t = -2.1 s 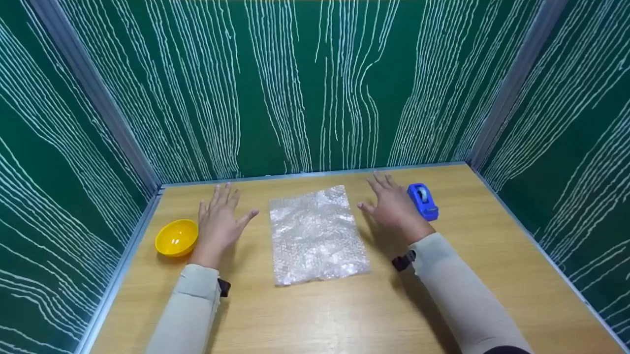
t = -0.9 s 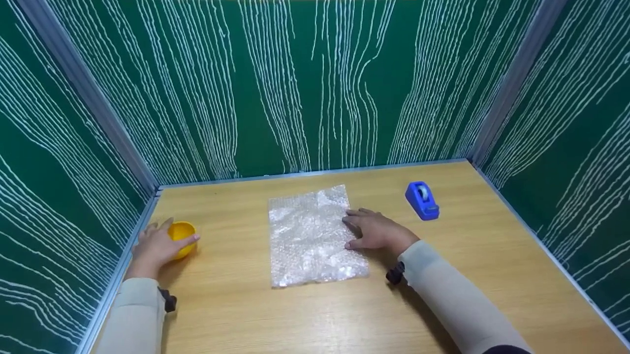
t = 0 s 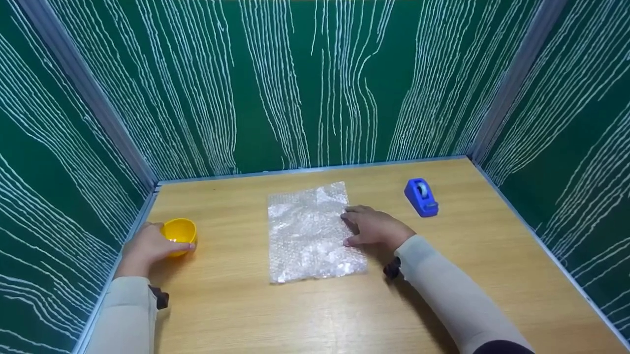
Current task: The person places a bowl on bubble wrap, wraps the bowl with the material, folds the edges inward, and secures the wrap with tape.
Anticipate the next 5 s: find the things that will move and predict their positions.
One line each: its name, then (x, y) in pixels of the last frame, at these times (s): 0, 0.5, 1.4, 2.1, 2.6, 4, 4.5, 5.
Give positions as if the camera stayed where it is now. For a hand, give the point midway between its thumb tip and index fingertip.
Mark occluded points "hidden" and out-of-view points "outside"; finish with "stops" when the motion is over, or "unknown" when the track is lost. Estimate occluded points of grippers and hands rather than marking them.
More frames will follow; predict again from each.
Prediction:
yellow bowl: (178, 235) (188, 230) (234, 211) (286, 210) (307, 217) (311, 222) stops
left hand: (194, 238) (204, 231) (252, 212) (303, 211) (323, 217) stops
right hand: (355, 228) (355, 227) (355, 228) (354, 228) (355, 228) (353, 229) (356, 229) (361, 250)

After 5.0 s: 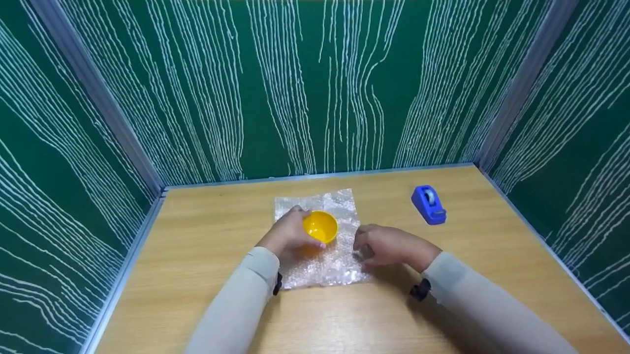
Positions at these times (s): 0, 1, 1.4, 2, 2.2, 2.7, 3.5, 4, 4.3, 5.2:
left hand: (331, 227) (331, 226) (331, 227) (331, 227) (331, 229) (327, 226) (325, 215) stops
right hand: (368, 257) (373, 265) (370, 254) (354, 235) (352, 228) (339, 220) (333, 218) (344, 204) (358, 197) (359, 192)

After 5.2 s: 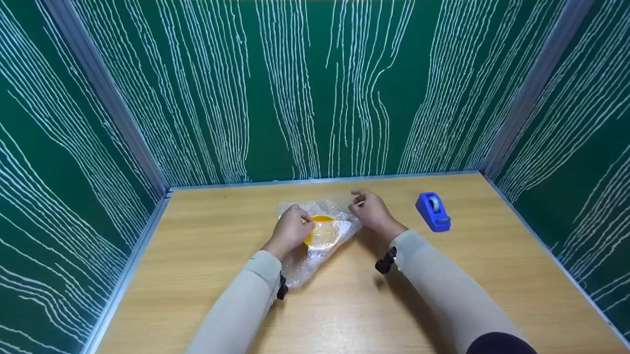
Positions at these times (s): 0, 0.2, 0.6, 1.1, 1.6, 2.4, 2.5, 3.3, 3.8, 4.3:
left hand: (326, 223) (326, 223) (325, 222) (324, 224) (324, 224) (324, 225) (324, 225) (296, 212) (287, 222) (290, 225)
right hand: (363, 197) (360, 201) (359, 201) (353, 205) (342, 217) (336, 235) (336, 237) stops

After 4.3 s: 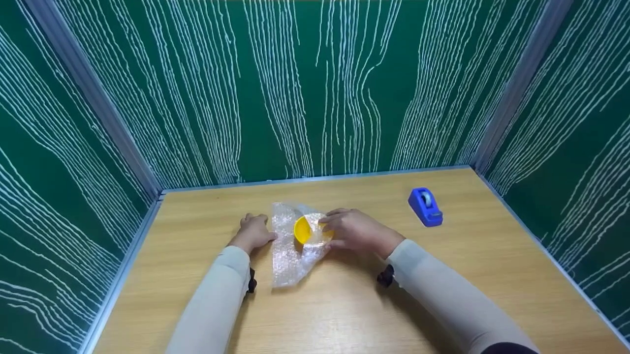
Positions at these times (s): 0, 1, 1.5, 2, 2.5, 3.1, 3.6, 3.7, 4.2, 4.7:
left hand: (285, 224) (296, 210) (304, 214) (296, 198) (301, 195) (327, 217) (333, 227) (333, 228) (332, 231) (315, 234)

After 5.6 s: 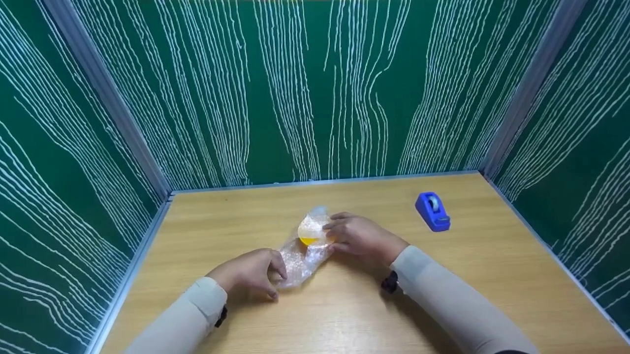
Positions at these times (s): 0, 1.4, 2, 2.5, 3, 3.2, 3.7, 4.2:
clear bubble wrap sheet: (310, 246) (316, 237) (319, 236) (319, 236) (319, 235) stops
left hand: (296, 288) (319, 225) (332, 222) (332, 225) (333, 233) (332, 244) stops
right hand: (339, 242) (339, 243) (336, 244) (338, 241) (336, 241) (336, 241) (351, 219) (410, 191)

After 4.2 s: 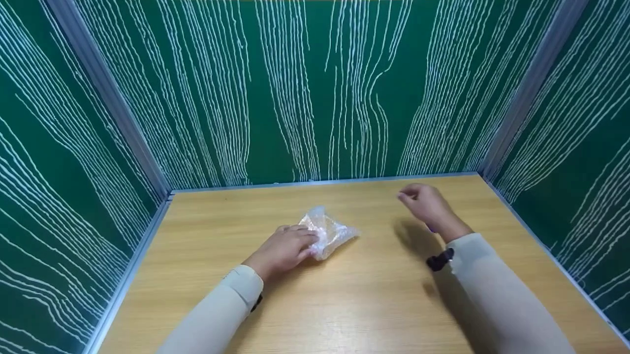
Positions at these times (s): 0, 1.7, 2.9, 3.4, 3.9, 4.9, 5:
right hand: (410, 192) (457, 212) unknown

